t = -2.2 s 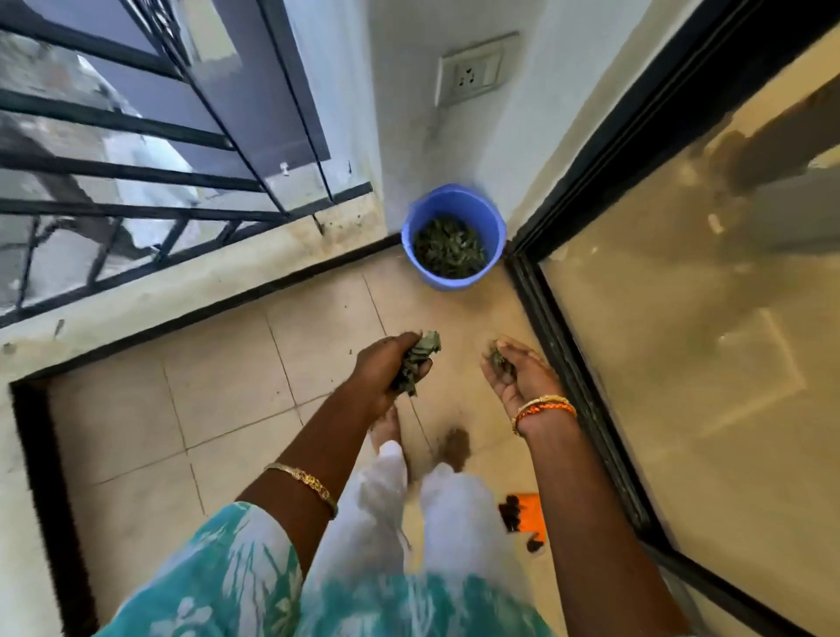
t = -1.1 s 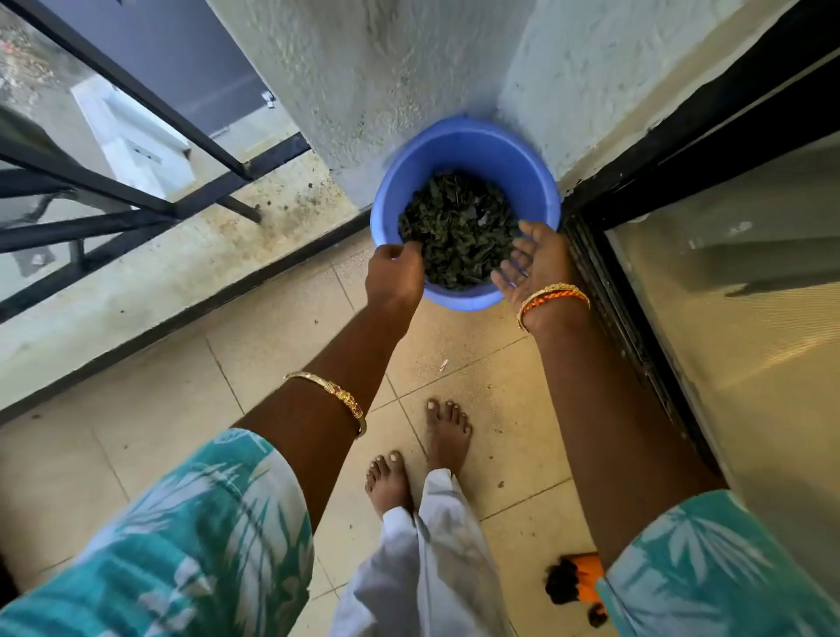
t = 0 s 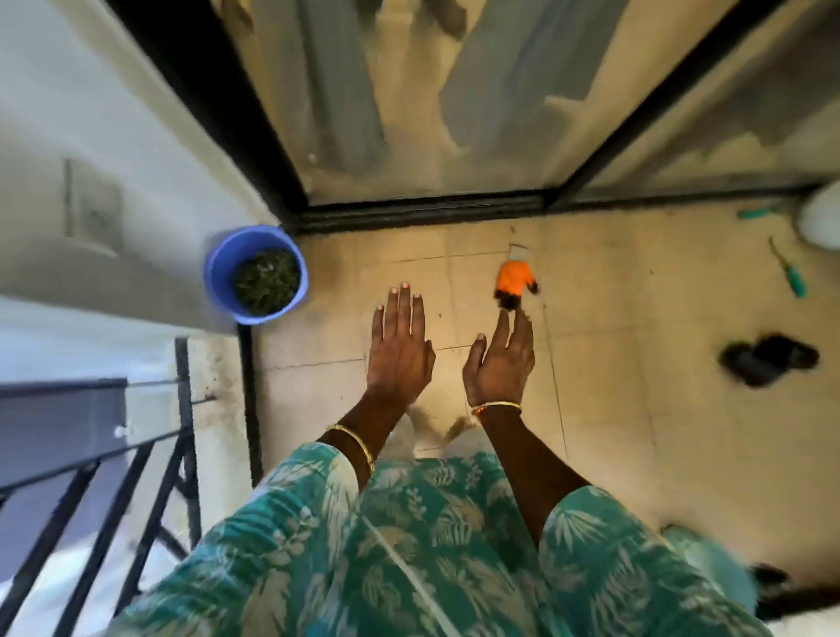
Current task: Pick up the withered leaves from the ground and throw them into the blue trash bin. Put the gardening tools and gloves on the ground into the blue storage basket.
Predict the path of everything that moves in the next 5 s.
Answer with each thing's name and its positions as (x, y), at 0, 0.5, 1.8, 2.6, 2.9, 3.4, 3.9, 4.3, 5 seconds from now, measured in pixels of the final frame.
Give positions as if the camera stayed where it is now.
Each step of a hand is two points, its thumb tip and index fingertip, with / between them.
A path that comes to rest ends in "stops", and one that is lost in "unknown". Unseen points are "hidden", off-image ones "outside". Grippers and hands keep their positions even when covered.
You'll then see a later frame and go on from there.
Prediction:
left hand: (427, 342)/(412, 294) (616, 499)/(651, 450) outside outside outside outside outside outside outside
right hand: (483, 338)/(501, 318) (672, 546)/(712, 545) outside outside outside outside outside outside outside

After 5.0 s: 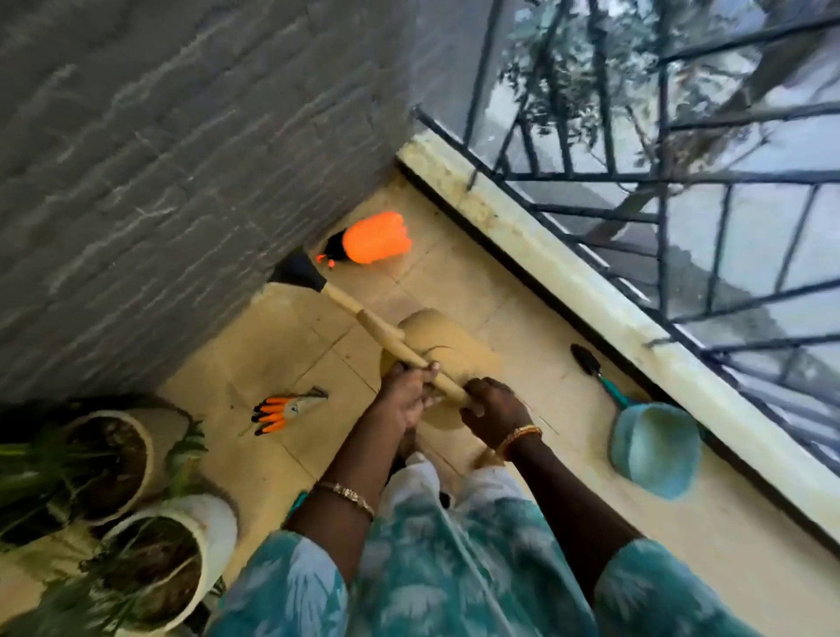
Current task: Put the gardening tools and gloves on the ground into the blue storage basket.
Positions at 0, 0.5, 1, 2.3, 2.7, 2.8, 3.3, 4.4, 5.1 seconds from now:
beige watering can: (436, 364) (632, 540) outside outside outside outside outside outside outside
left hand: (440, 368)/(432, 361) (634, 488)/(646, 502) outside outside outside outside outside outside outside
right hand: (465, 410)/(464, 391) (653, 566)/(652, 535) outside outside outside outside outside outside outside

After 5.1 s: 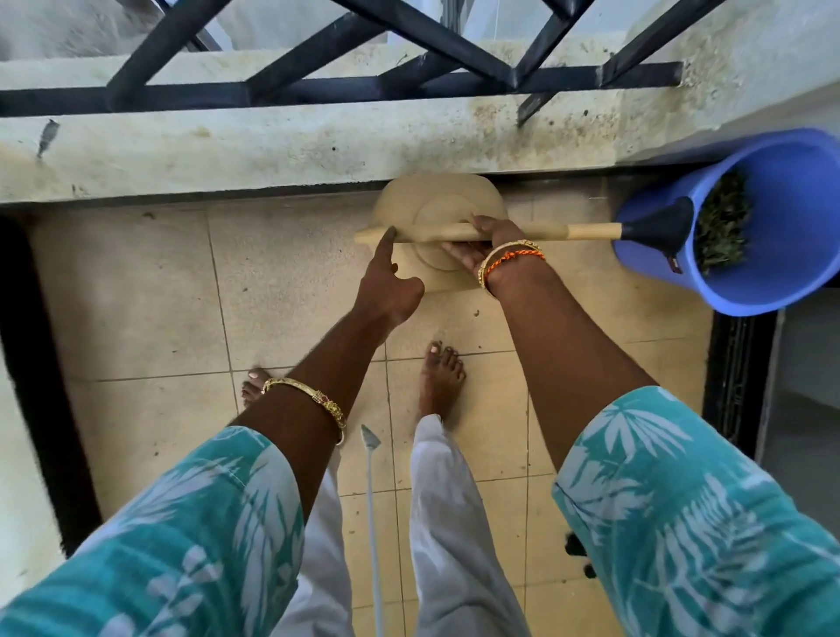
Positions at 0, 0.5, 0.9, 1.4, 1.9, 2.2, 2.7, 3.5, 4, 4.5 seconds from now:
left hand: (411, 286)/(387, 227) (409, 295)/(384, 243) (317, 429)/(268, 328) unknown
right hand: (461, 217)/(465, 224) (477, 232)/(478, 261) (396, 352)/(439, 276) unknown

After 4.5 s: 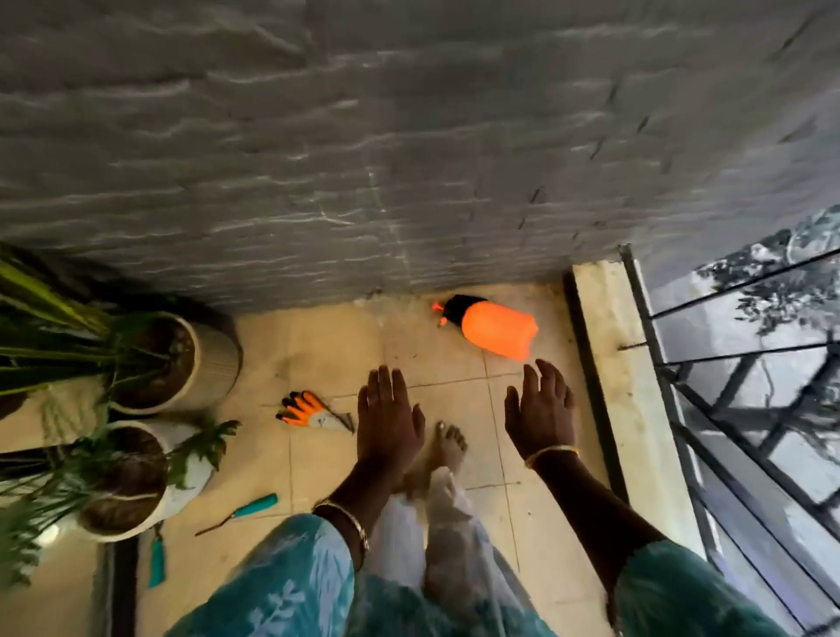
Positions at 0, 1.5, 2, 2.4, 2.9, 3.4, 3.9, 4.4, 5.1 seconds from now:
orange pump spray bottle: (492, 327) (468, 353) (487, 375) (533, 442) outside outside outside outside outside
left hand: (415, 402)/(391, 365) (473, 359)/(446, 340) (464, 366)/(466, 349) (482, 404)/(493, 393) outside outside outside unknown
right hand: (510, 399)/(527, 377) (486, 314)/(486, 324) (485, 381)/(480, 386) (547, 440)/(526, 450) outside outside outside unknown

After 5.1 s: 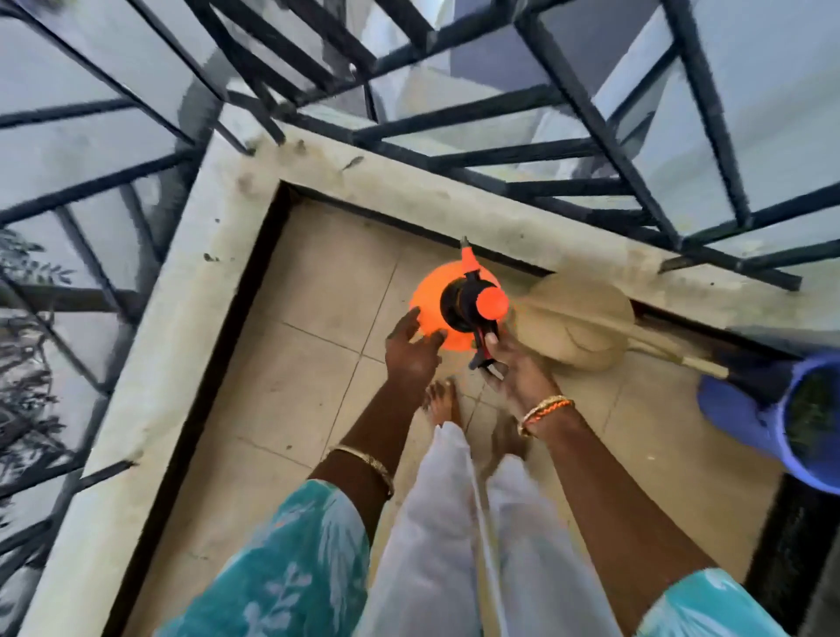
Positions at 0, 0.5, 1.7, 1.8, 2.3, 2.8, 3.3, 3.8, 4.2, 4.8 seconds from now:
orange pump spray bottle: (459, 303) (470, 279) (468, 272) stops
left hand: (445, 334)/(425, 311) (458, 302)/(442, 288) (446, 403)/(411, 373) (440, 424)/(401, 392) (416, 567)/(362, 563) outside outside outside outside outside
right hand: (483, 335)/(481, 327) (483, 297)/(485, 288) (476, 331)/(486, 311) (462, 347)/(466, 312) (396, 501)/(359, 462) outside outside outside outside outside

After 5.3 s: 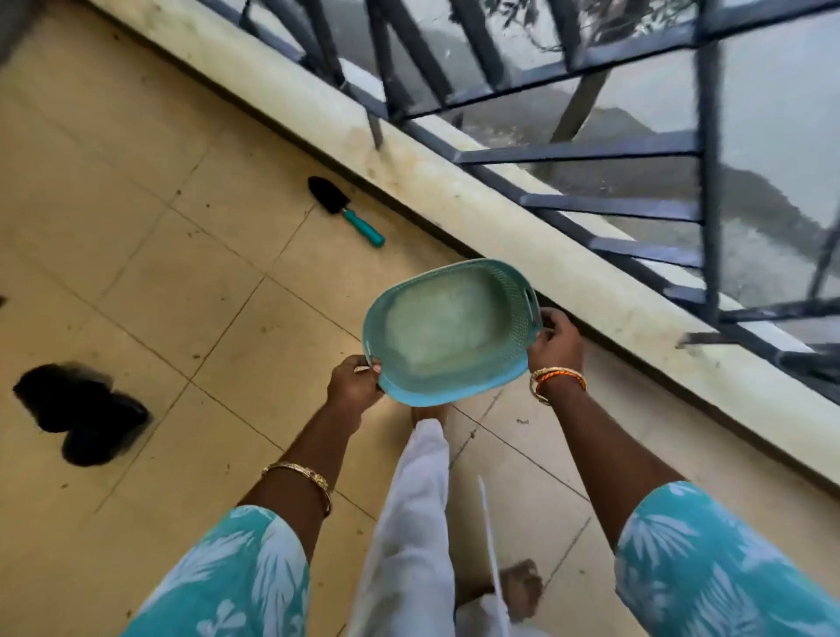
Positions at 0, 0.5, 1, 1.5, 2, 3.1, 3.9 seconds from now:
light blue storage basket: (451, 331) (661, 561) outside outside outside outside hidden
left hand: (380, 366)/(378, 367) (572, 552)/(558, 547) (816, 632)/(801, 607) (836, 595)/outside outside outside unknown
right hand: (541, 335)/(535, 316) outside/(773, 619) outside outside outside outside unknown

